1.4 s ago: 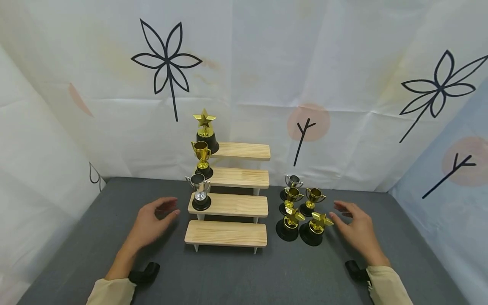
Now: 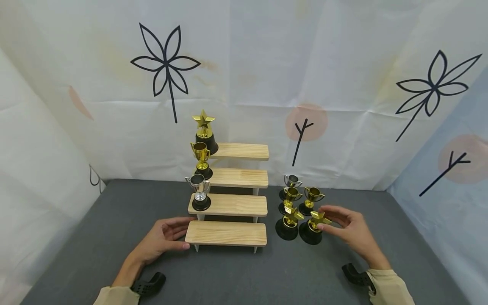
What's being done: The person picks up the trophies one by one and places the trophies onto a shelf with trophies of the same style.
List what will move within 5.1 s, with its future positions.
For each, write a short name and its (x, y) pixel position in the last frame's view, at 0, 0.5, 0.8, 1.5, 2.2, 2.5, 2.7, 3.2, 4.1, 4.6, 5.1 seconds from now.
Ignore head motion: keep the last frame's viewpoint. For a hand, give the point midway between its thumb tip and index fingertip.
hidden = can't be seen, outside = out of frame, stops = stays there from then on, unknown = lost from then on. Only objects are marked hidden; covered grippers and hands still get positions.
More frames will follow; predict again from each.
gold star trophy with black base: (313, 227) (313, 227) (314, 228) (321, 216) (324, 208) (321, 200) (317, 194) (295, 174) (252, 139) (239, 136) (237, 135)
right hand: (320, 218) (319, 220) (321, 218) (329, 207) (333, 197) (331, 189) (326, 183) (301, 162) (251, 126) (238, 121) (235, 121)

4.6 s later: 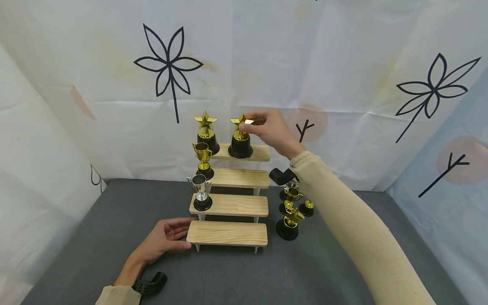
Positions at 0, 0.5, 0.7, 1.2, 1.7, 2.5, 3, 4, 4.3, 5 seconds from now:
right hand: (240, 122) (237, 122) (235, 122) (232, 122) (230, 122) (237, 123) (256, 128) (284, 171) (291, 186) (301, 207)

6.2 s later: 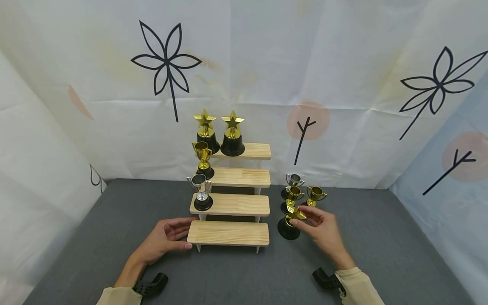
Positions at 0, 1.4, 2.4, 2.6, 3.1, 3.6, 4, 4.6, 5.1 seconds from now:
gold star trophy with black base: (291, 222) (294, 219) (309, 201) (311, 195) (302, 178) (293, 163) (287, 154) (278, 145) (267, 137)
right hand: (294, 215) (301, 211) (316, 192) (317, 185) (307, 168) (298, 150) (291, 141) (281, 131) (269, 124)

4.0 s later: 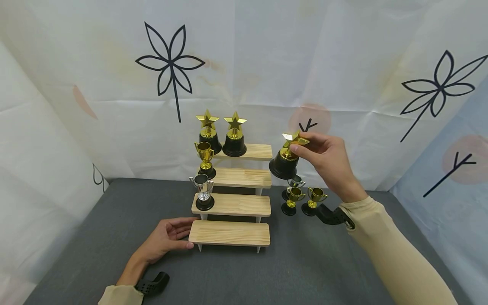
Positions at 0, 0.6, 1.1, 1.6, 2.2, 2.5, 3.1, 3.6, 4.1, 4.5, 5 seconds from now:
gold star trophy with black base: (288, 155) (280, 145) (269, 138) (264, 138) stops
right hand: (293, 142) (282, 132) (271, 125) (264, 124) (262, 123) (261, 123) (261, 124) (272, 131) (285, 146) (294, 162) (310, 174)

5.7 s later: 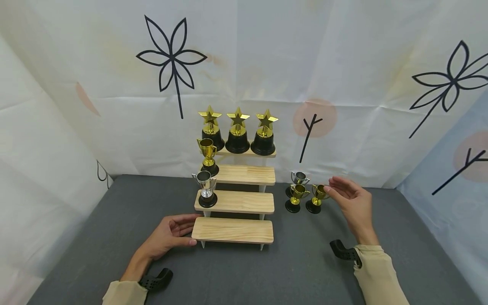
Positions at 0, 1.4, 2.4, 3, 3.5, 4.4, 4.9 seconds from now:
small gold cup trophy: (317, 198) (318, 198) (323, 192) (314, 196) (302, 200) (283, 199) (270, 190)
right hand: (329, 183) (322, 192) (327, 186) (319, 189) (307, 195) (287, 194) (273, 185)

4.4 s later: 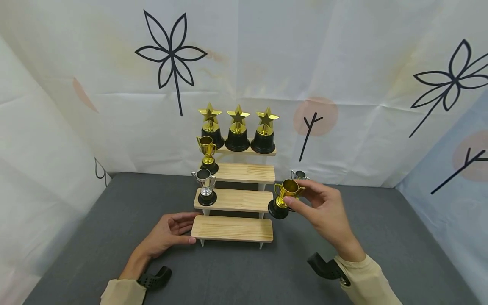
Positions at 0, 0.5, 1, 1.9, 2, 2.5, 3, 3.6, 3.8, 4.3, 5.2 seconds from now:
small gold cup trophy: (284, 198) (271, 189) (258, 181) (249, 159) (248, 157) (245, 157) (243, 156) (239, 158) stops
right hand: (288, 193) (273, 183) (259, 175) (248, 150) (248, 148) (243, 146) (240, 146) (236, 148) (236, 148) (238, 149) (259, 161)

